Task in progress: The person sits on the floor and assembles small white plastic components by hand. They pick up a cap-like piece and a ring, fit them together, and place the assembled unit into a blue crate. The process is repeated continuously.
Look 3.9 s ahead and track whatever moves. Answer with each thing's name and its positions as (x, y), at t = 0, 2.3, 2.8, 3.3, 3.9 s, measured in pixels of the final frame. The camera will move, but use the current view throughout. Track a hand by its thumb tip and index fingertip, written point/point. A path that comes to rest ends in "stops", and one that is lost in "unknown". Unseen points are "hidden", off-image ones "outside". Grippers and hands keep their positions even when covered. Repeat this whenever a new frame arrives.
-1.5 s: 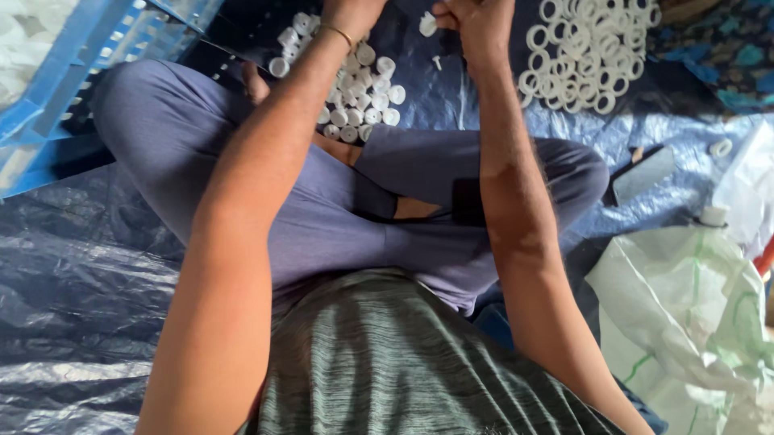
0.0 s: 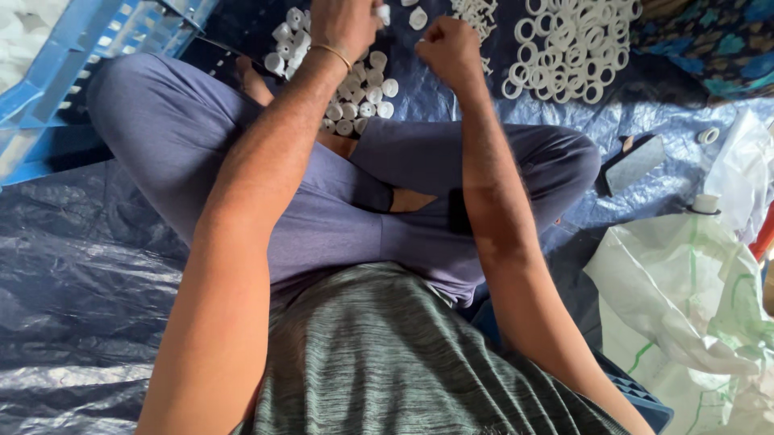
white plastic cap: (382, 14) (414, 2) (414, 2) (414, 2) hidden
white plastic cap: hidden hidden (395, 23) (413, 46) (413, 51)
right hand: (418, 41)/(425, 36) (457, 30)/(455, 18) (467, 34)/(472, 25) (419, 54)/(422, 49) (419, 54)/(428, 45)

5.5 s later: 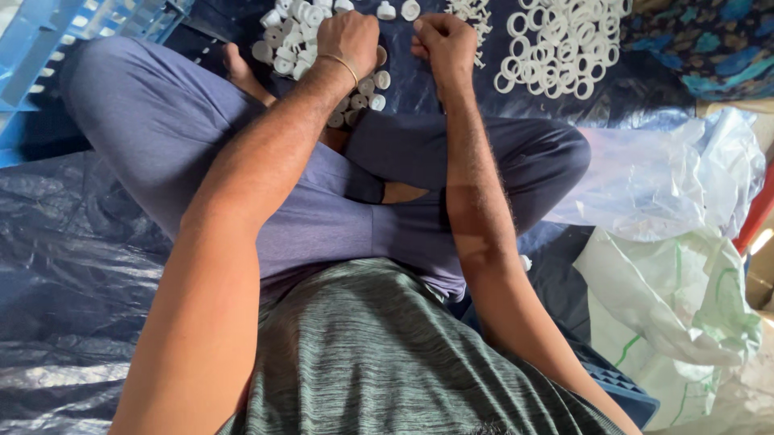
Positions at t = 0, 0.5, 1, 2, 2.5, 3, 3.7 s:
white plastic cap: hidden (391, 35) (390, 40) (401, 34) (406, 20) (414, 30) (416, 23)
left hand: (375, 45)/(368, 37) (392, 28)/(394, 30) (397, 27)/(399, 33) (406, 39)/(406, 22) (406, 25)/(412, 9) (409, 33)/(404, 5) (365, 64)/(371, 47)
right hand: (419, 24)/(418, 23) (404, 17)/(407, 12) (394, 33)/(394, 28) (448, 34)/(450, 26) (416, 23)/(415, 21) (410, 29)/(412, 19) (443, 37)/(457, 20)

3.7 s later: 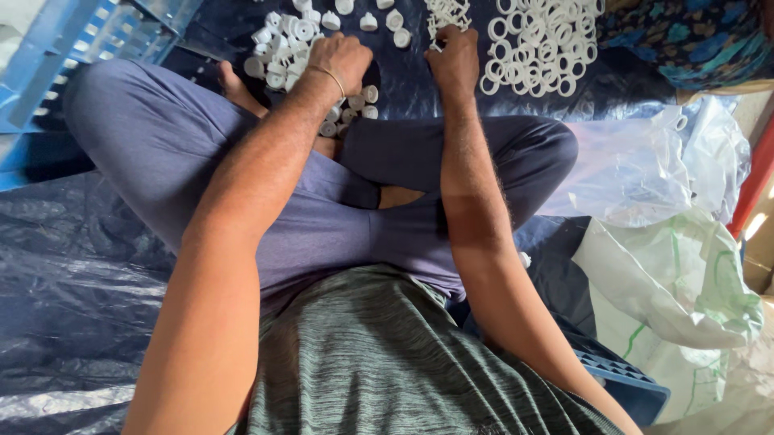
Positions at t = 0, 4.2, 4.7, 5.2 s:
right hand: (428, 50)/(441, 33) (381, 70)/(384, 76) unknown

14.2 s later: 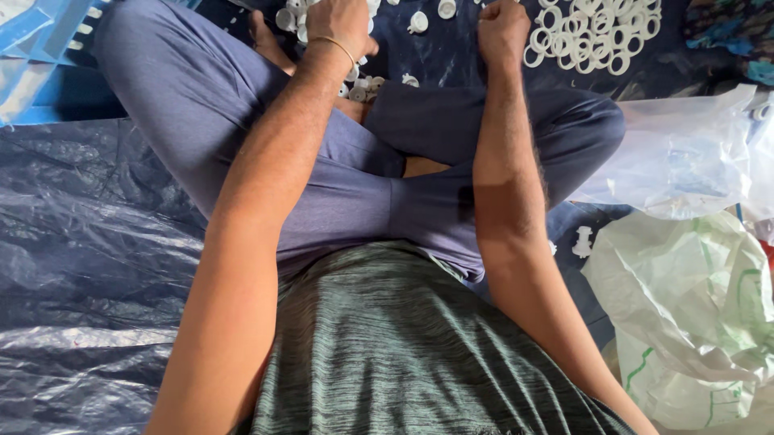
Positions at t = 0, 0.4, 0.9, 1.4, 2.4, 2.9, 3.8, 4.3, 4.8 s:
white plastic cap: hidden (385, 34) (408, 17) (410, 20) (410, 23) (411, 23) hidden hidden hidden
white plastic cap: hidden hidden hidden hidden hidden hidden (392, 2) (416, 11) (418, 10)
left hand: (377, 37)/(361, 15) (384, 22)/(378, 19) (407, 4)/(406, 13) (411, 8)/(410, 13) (411, 11)/(412, 17) (374, 44)/(371, 33) (393, 11)/outside (415, 18)/outside (426, 25)/(427, 5)
right hand: (486, 3)/outside (413, 25)/(413, 19) (411, 23)/(411, 22) (421, 17)/(420, 13) (410, 17)/(414, 16) (420, 21)/(423, 21) (483, 2)/outside outside (430, 13)/(437, 2)

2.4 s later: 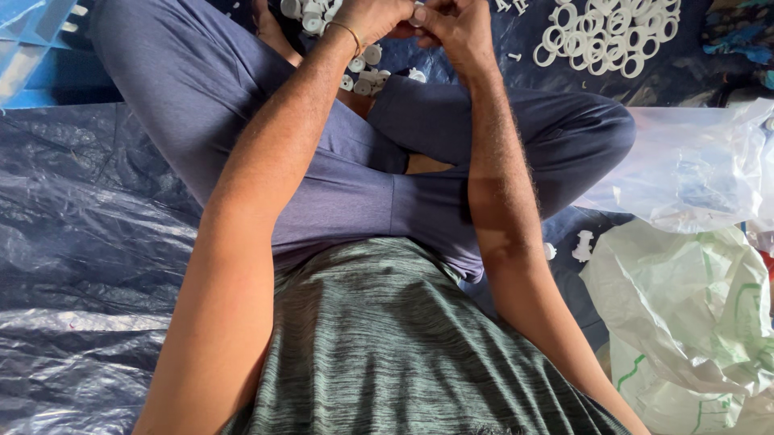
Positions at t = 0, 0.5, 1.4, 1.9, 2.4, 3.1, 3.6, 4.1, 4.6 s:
white plastic cap: hidden hidden outside (425, 3) (427, 2) (431, 2) outside (429, 14) (408, 26)
left hand: (420, 3)/(420, 9) (380, 36)/(377, 24) (401, 1)/outside (424, 10)/outside (434, 18)/outside outside (444, 2)/outside (420, 5)/outside outside
right hand: (418, 9)/(422, 8) (428, 14)/(431, 14) outside outside (439, 6)/outside outside outside (465, 5)/outside (498, 21)/(502, 15)

